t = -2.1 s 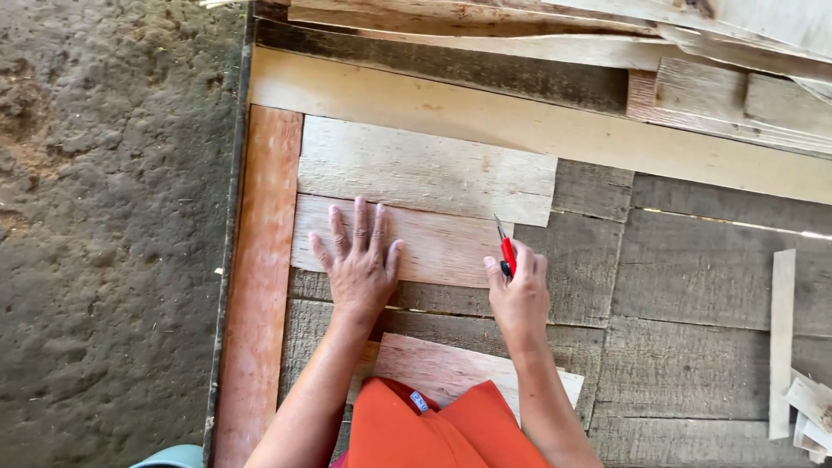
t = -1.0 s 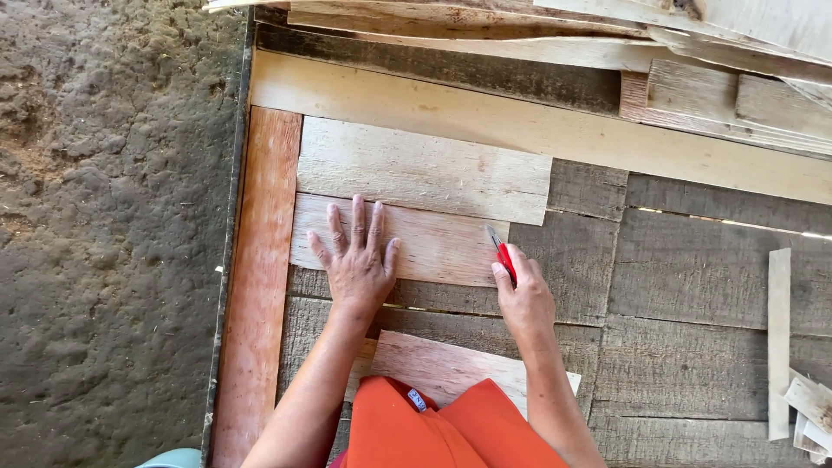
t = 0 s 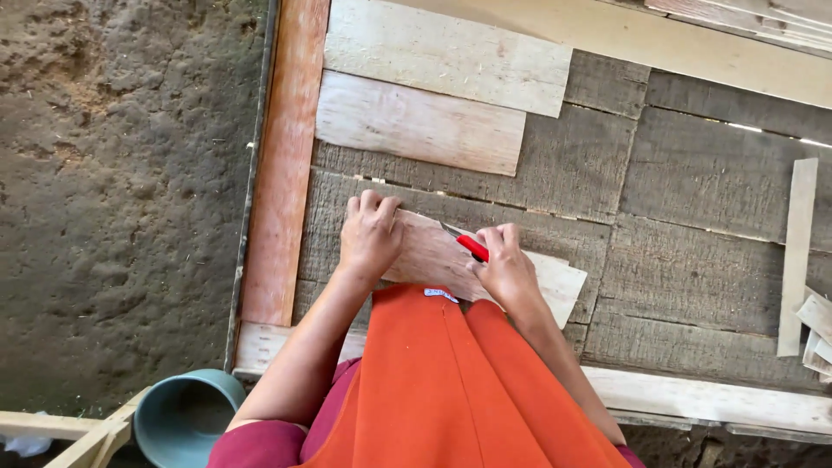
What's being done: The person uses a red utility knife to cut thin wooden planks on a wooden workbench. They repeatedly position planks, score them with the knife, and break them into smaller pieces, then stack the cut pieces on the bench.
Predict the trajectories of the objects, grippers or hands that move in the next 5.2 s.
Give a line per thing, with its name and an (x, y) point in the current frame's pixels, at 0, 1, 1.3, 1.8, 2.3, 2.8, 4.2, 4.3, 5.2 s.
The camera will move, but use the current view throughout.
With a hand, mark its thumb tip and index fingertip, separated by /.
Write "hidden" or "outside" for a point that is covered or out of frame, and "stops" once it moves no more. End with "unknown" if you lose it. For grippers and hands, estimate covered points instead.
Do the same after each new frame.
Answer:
red utility knife: (472, 246) (521, 251) (594, 234) (511, 222) (473, 220) (464, 215) (461, 216) (461, 215) (474, 270)
short pale plank with a knot: (399, 249) (442, 268) (459, 248) (433, 210) (428, 198) (420, 193) stops
short pinkish speckled plank: (474, 266) (497, 304) (497, 304) (497, 304) (497, 304) (497, 304) (497, 304) (497, 304) (480, 300)
left hand: (402, 226)/(397, 205) (393, 258)/(397, 235) (378, 221)/(398, 221) (427, 245)/(418, 192) (430, 229)/(417, 185) (421, 226)/(406, 175) (423, 215)/(406, 166) (423, 216)/(406, 165) (440, 308)/(429, 274)
right hand: (469, 269)/(479, 239) (518, 267)/(516, 247) (567, 239)/(579, 221) (495, 231)/(511, 224) (467, 222)/(474, 221) (458, 220)/(465, 219) (455, 218)/(461, 216) (455, 219)/(462, 217) (481, 306)/(484, 272)

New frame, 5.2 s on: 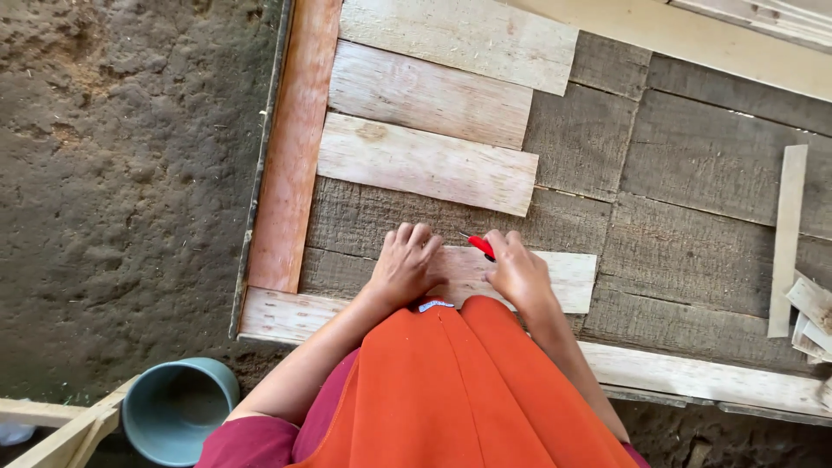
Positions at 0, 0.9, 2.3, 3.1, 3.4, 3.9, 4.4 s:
red utility knife: (480, 244) (475, 244) (425, 239) (424, 239) (419, 243) (418, 243) (435, 237)
short pinkish speckled plank: (484, 277) (460, 252) (420, 229) stops
left hand: (446, 282)/(435, 247) (435, 287)/(420, 225) (395, 266)/(387, 204) (389, 267)/(385, 203) (387, 266)/(384, 201) (393, 263)/(385, 201) (395, 265)/(392, 199)
right hand: (486, 280)/(489, 247) (465, 256)/(474, 240) (421, 248)/(424, 231) (419, 248)/(424, 233) (413, 252)/(419, 238) (413, 252)/(418, 238) (430, 247)/(434, 233)

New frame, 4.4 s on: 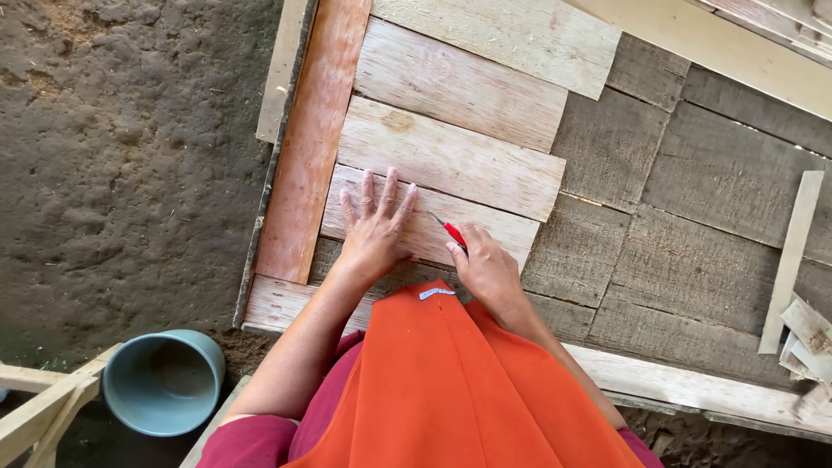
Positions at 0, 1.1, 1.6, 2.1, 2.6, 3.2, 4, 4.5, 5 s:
red utility knife: (455, 234) (464, 234) (464, 234) (448, 242) (439, 240) (437, 242) (455, 237) (468, 245) (465, 246)
right hand: (451, 244)/(454, 229) (461, 243)/(464, 227) (460, 242)/(464, 227) (447, 251)/(448, 232) (439, 250)/(439, 233) (437, 254)/(440, 235) (452, 247)/(451, 230) (454, 257)/(463, 231) (460, 265)/(465, 230)

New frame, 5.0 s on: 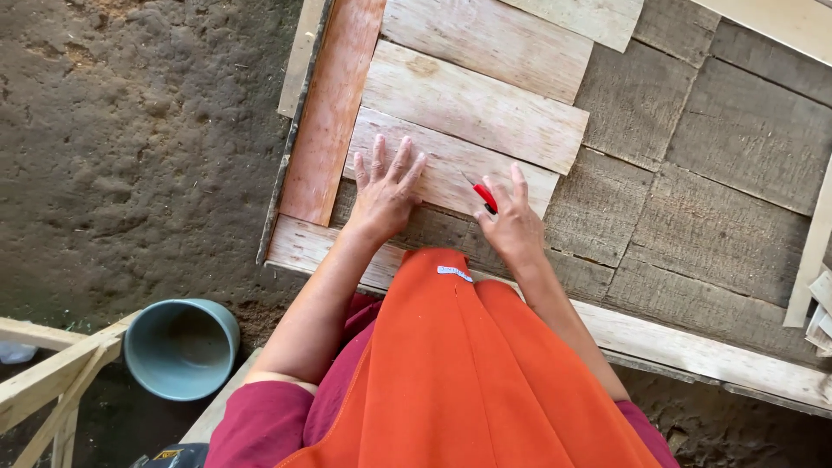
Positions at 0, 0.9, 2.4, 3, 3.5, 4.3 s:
red utility knife: (484, 195) (472, 197) (437, 170) (506, 240) (638, 301) (691, 306)
short pinkish speckled plank: (450, 173) (451, 174) (455, 181) (426, 172) stops
left hand: (418, 204)/(424, 161) (419, 200)/(427, 160) (419, 197)/(422, 140) (472, 217)/(474, 168) (594, 310)/(598, 279) (661, 311)/(673, 286)
right hand: (478, 214)/(484, 179) (468, 221)/(474, 178) (428, 185)/(434, 145) (494, 247)/(505, 232) (621, 301)/(632, 305) (675, 305)/(687, 304)

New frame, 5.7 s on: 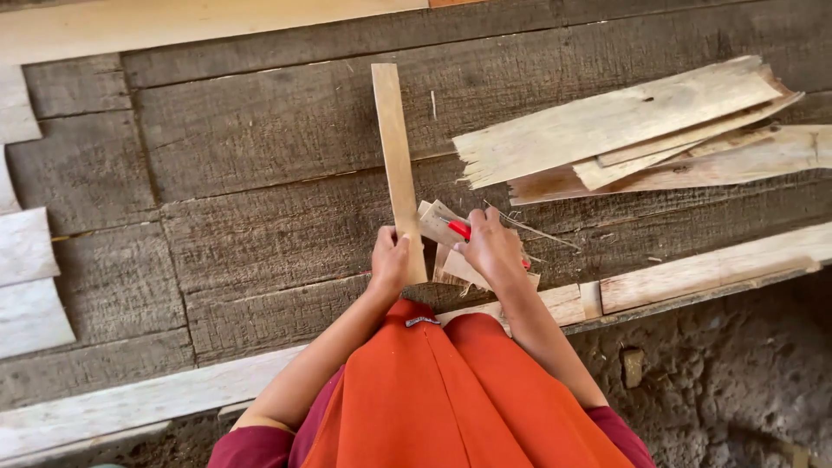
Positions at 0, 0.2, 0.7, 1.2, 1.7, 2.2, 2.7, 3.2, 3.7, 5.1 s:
red utility knife: (464, 233) (480, 237) (522, 246) (520, 235) (568, 238) (544, 245) (573, 225) (583, 195) (578, 185) (449, 243)
narrow wooden strip: (398, 173) (388, 168) (387, 165) (387, 165) (387, 165) (387, 165) (387, 165) (387, 165) (387, 165) (474, 191)
bunch of small wood scraps: (462, 247) (468, 250) (484, 246) (472, 241) (528, 245) (579, 246) (587, 243) stops
long pale plank with ragged ends: (614, 120) (614, 120) (614, 120) (614, 120) (614, 120) (614, 120) (614, 120) (598, 121) (588, 133) (339, 197)
left hand: (406, 236)/(403, 234) (389, 237)/(387, 227) (465, 260)/(441, 232) (496, 255)/(469, 235) (564, 252)/(553, 278) (540, 301)/(535, 271) (524, 215)/(514, 207) (500, 158)/(503, 169) (440, 169)/(452, 168) (232, 256)/(238, 251)
right hand: (456, 251)/(474, 227) (476, 255)/(488, 239) (507, 257)/(530, 238) (500, 255)/(511, 226) (565, 245)/(570, 218) (544, 260)/(545, 240) (547, 226)/(552, 216) (561, 182)/(563, 179) (563, 170)/(575, 173) (431, 230)/(443, 225)

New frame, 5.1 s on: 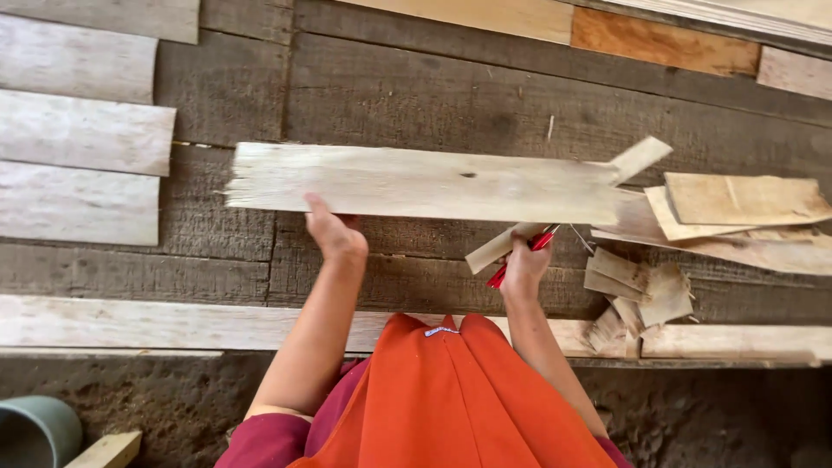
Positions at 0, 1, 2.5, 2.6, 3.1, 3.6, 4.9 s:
red utility knife: (530, 250) (469, 233) (505, 245) (511, 246) (504, 255) (496, 254) (483, 307)
narrow wooden strip: (572, 208) (466, 184) (518, 168) (531, 166) (492, 214) (491, 210) (479, 256)
long pale plank with ragged ends: (422, 182) (425, 202) (394, 217) (389, 210) (380, 197) (370, 221) (366, 224)
left hand: (309, 208)/(311, 206) (418, 232)/(423, 248) (458, 218)/(469, 214) (457, 218)/(478, 208) (450, 247)/(458, 199) (441, 249)/(441, 187) (467, 245)/(465, 206)
right hand: (517, 234)/(529, 232) (447, 235)/(478, 218) (493, 237)/(519, 223) (503, 240)/(514, 232) (489, 257)/(495, 245) (484, 250)/(499, 229) (465, 305)/(495, 272)

